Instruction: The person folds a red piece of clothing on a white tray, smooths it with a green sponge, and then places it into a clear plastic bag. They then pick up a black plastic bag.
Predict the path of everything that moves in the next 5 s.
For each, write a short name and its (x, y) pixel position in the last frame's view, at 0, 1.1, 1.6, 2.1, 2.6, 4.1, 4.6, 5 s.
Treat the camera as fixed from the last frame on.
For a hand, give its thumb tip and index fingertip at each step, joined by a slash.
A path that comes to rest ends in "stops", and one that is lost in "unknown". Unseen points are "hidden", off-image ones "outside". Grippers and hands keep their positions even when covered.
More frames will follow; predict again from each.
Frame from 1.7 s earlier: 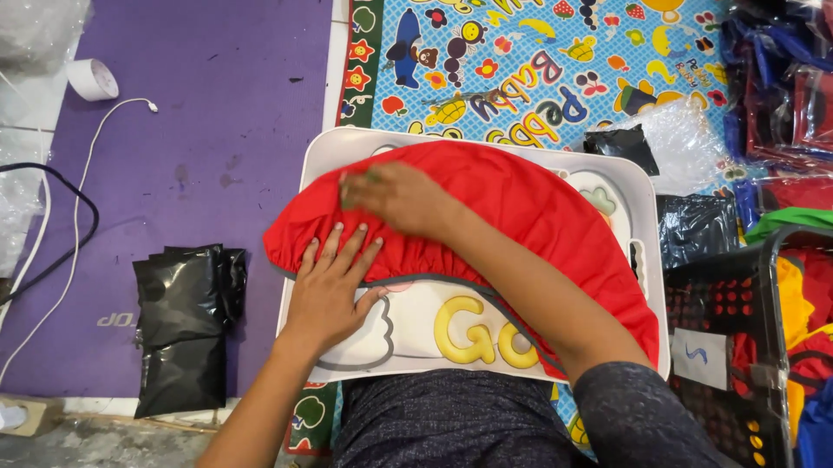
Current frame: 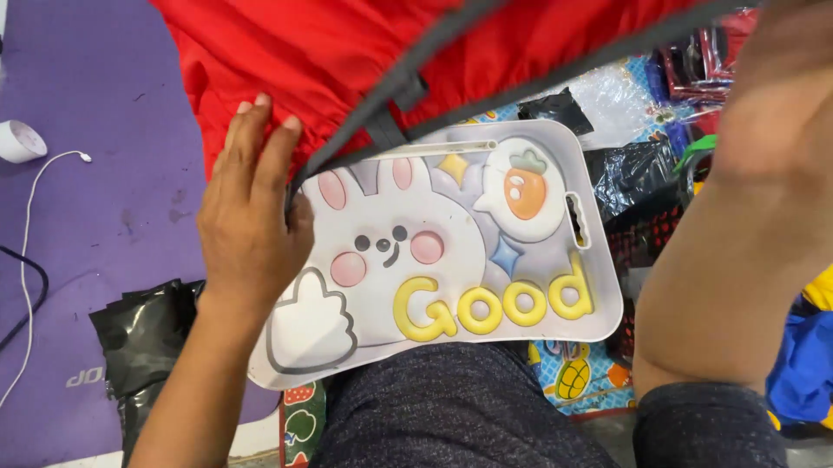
red fabric cover with gray elastic trim: (377, 58) (392, 207) (385, 227) (391, 224) (395, 220) (389, 207) (376, 197) (376, 203)
green sponge: hidden (606, 271) (597, 296) (582, 251) (536, 189) (452, 178) (404, 131) (303, 146)
left hand: (278, 191)/(290, 131) (189, 241)/(166, 230) (181, 300)/(194, 250) (441, 311)/(452, 269) (470, 332)/(481, 294) (221, 236)/(210, 234) (219, 232)/(205, 230) (213, 235)/(217, 219)
right hand: outside/(824, 16) (576, 278)/(583, 273) (567, 309)/(584, 305) (592, 266)/(584, 239) (541, 212)/(527, 196) (466, 186)/(449, 171) (414, 140)/(399, 128) (319, 148)/(301, 140)

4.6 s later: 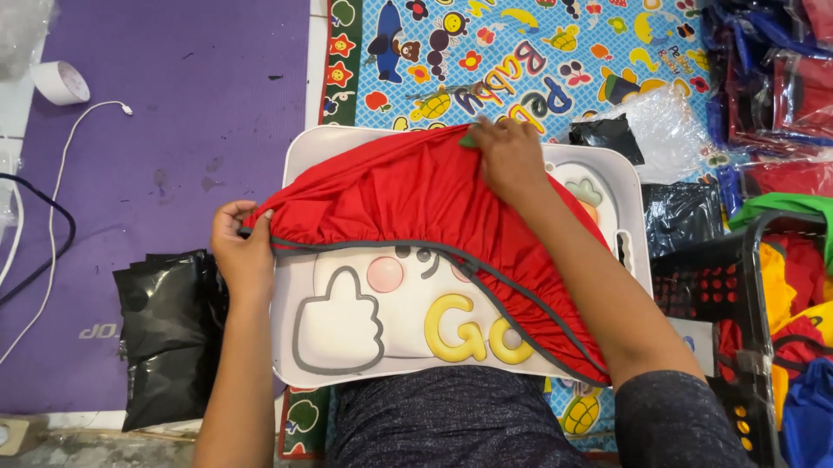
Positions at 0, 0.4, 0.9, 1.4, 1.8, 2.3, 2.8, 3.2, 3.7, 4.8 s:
red fabric cover with gray elastic trim: (429, 202) (430, 208) (435, 207) (455, 202) (455, 208) (461, 233) (462, 237) (493, 238) (504, 251) (452, 248)
green sponge: (470, 138) (365, 137) (435, 141) (698, 288) (682, 328) hidden hidden hidden hidden hidden
left hand: (265, 212)/(252, 208) (260, 215)/(267, 199) (275, 220)/(255, 196) (260, 219)/(254, 208) (265, 250)/(254, 237) (254, 269)/(233, 244) (265, 281)/(254, 267) (295, 289)/(290, 271) (361, 289)/(353, 250) (351, 284)/(353, 238)
right hand: (479, 149)/(465, 133) (381, 141)/(364, 131) (453, 166)/(431, 138) (699, 301)/(702, 280) (689, 329)/(691, 323) (644, 345)/(634, 339) (658, 344)/(653, 329) (720, 325)/(736, 329) (627, 281)/(684, 308) (475, 298)/(478, 259)

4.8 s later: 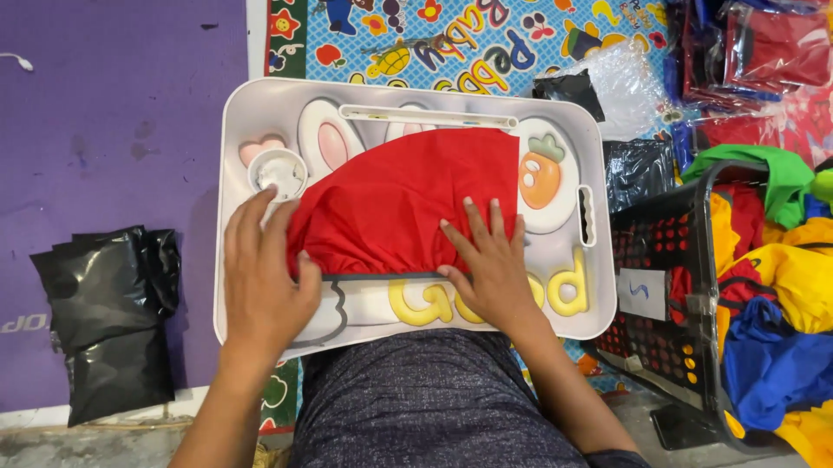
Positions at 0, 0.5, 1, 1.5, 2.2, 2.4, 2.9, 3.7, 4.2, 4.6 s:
red fabric cover with gray elastic trim: (416, 211) (432, 200) (437, 201) (442, 207) (446, 194) (443, 194) (454, 171) (444, 174) stops
left hand: (308, 253)/(306, 202) (371, 253)/(360, 199) (443, 144)/(436, 118) (520, 128)/(499, 112) (429, 189)/(447, 161) (417, 208)/(427, 174) (377, 271)/(417, 240) (415, 259)/(422, 240) (412, 209)/(409, 211) (402, 209)/(394, 195)
right hand: (442, 262)/(444, 221) (440, 260)/(445, 212) (419, 291)/(422, 233) (426, 290)/(424, 237) (487, 250)/(463, 207) (455, 277)/(441, 225) (461, 295)/(447, 242) (487, 269)/(487, 234) (500, 213)/(492, 202) (485, 220)/(487, 214)

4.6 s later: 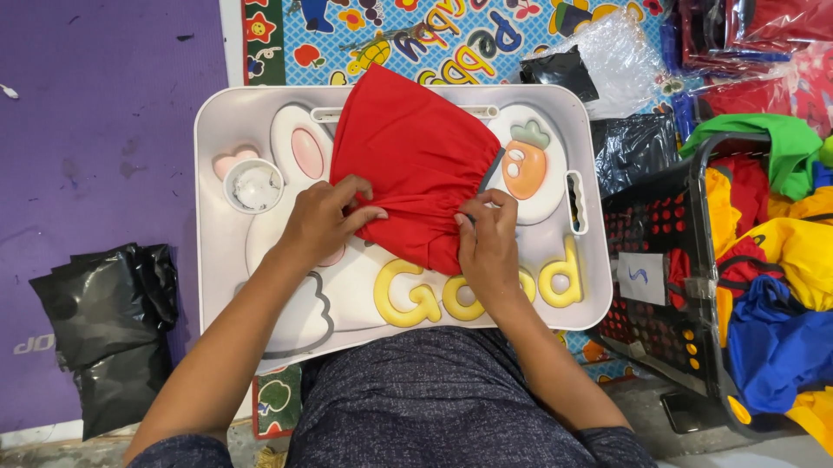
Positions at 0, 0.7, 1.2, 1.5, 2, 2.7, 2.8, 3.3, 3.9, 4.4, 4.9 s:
red fabric cover with gray elastic trim: (414, 169) (417, 159) (423, 148) (418, 161) (395, 179) (400, 154) (397, 142) (418, 146) (428, 151) (421, 162) (423, 165)
left hand: (378, 211)/(369, 197) (385, 251)/(391, 211) (358, 188)/(373, 181) (353, 202)/(364, 197) (341, 189)/(346, 161) (362, 131)/(347, 117) (406, 182)/(392, 154) (413, 233)/(431, 219) (428, 245)/(441, 218) (420, 258)/(445, 226) (418, 251)/(438, 221)
right hand: (463, 216)/(465, 210) (427, 272)/(436, 215) (452, 241)/(457, 230) (444, 259)/(446, 225) (459, 197)/(468, 184) (440, 188)/(465, 189) (436, 191)/(460, 199) (445, 185)/(458, 180) (463, 170)/(477, 159) (427, 145)/(415, 120) (414, 127)/(405, 104)

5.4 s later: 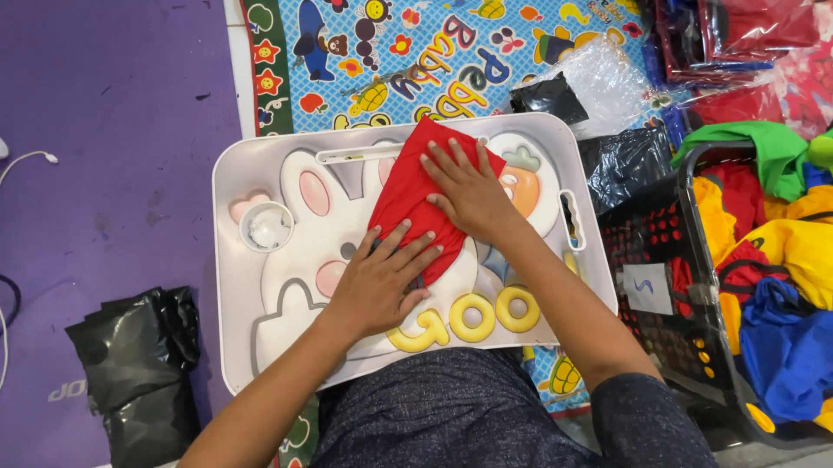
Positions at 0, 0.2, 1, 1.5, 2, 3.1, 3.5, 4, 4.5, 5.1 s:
red fabric cover with gray elastic trim: (427, 195) (437, 195) (435, 193) (433, 192) (424, 187) (439, 206) (423, 224) stops
left hand: (428, 297)/(437, 257) (422, 305)/(418, 264) (415, 221)/(416, 190) (407, 175)/(405, 166) (400, 168)/(394, 157) (413, 208)/(402, 174) (398, 210)/(374, 188) (430, 222)/(416, 182) (431, 242)/(427, 199) (436, 241)/(442, 195)
right hand: (428, 206)/(419, 170) (432, 308)/(420, 240) (447, 224)/(453, 207) (455, 185)/(475, 169) (425, 215)/(426, 179) (461, 201)/(476, 157) (459, 203)/(481, 169) (432, 240)/(418, 208) (433, 246)/(436, 200) (451, 230)/(458, 187)

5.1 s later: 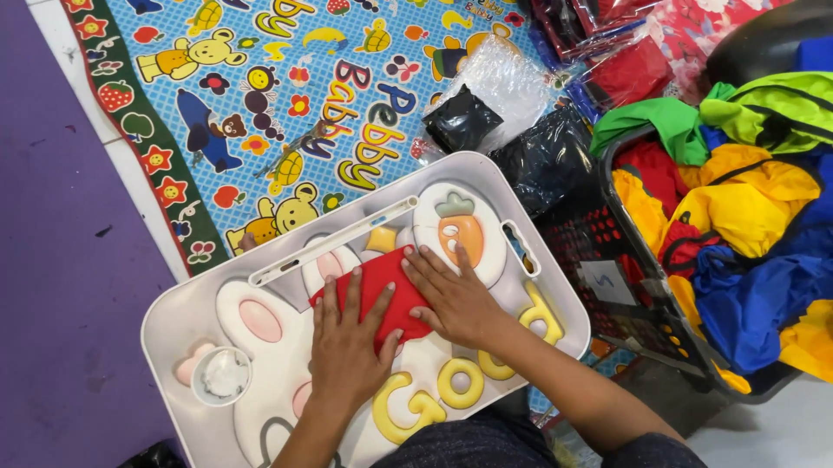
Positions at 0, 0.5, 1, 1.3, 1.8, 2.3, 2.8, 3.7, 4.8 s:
red fabric cover with gray elastic trim: (375, 296) (375, 296) (375, 296) (375, 296) (375, 296) (425, 324) (429, 330) (419, 331) (513, 277)
clear plastic bag: hidden hidden (507, 81) (509, 84) outside (403, 199) (411, 297) (376, 347) (340, 310)
left hand: (399, 330)/(389, 284) (400, 327)/(389, 278) (406, 338)/(389, 281) (405, 333)/(389, 280) (385, 319)/(374, 286) (422, 352)/(404, 319) (441, 394)/(386, 324) (353, 367)/(337, 321) (367, 376)/(368, 350)
right hand: (410, 311)/(403, 262) (521, 97)/(524, 99) (507, 118)/(539, 124) (531, 106)/(531, 104) (563, 30)/(576, 15) (430, 167)/(433, 167) (441, 254)/(443, 247) (421, 354)/(442, 298) (532, 279)/(552, 260)

